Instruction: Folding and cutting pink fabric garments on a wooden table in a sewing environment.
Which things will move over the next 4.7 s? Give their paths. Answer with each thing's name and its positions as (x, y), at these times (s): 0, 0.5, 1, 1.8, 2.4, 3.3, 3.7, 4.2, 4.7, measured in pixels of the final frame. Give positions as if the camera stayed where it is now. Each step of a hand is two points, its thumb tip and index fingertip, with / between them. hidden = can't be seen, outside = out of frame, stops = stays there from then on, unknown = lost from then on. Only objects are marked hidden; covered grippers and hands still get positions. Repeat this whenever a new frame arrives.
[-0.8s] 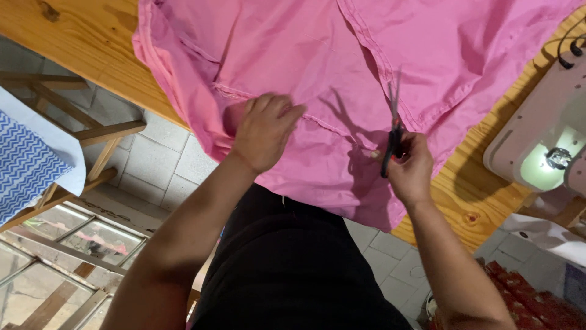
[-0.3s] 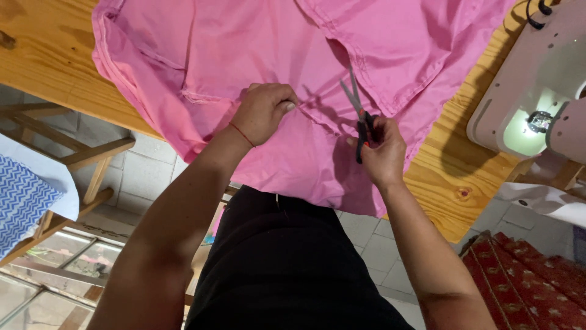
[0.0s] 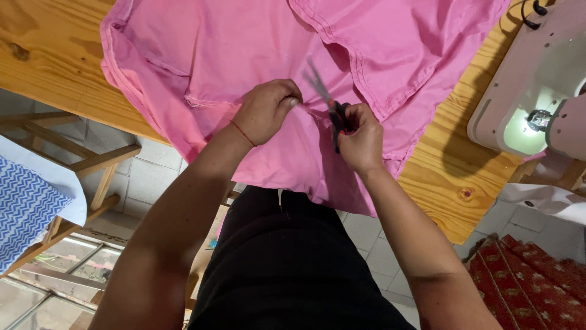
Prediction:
black-handled scissors: (331, 105) (360, 94) (361, 98) (351, 135) (350, 135) (342, 132) (343, 130) (339, 129) (358, 131)
left hand: (297, 102)/(298, 103) (298, 122)/(294, 115) (314, 127)/(313, 118) (316, 134)/(319, 120) (317, 132)/(318, 121) (318, 134)/(318, 120) (316, 132)/(317, 121) (318, 131)/(315, 121) (316, 123)/(319, 111)
right hand: (332, 128)/(345, 117) (336, 129)/(350, 118) (330, 135)/(343, 124) (364, 168)/(373, 142) (374, 159)/(374, 147) (359, 159)/(363, 138) (368, 153)/(369, 139) (366, 150)/(365, 138) (345, 153)/(367, 132)

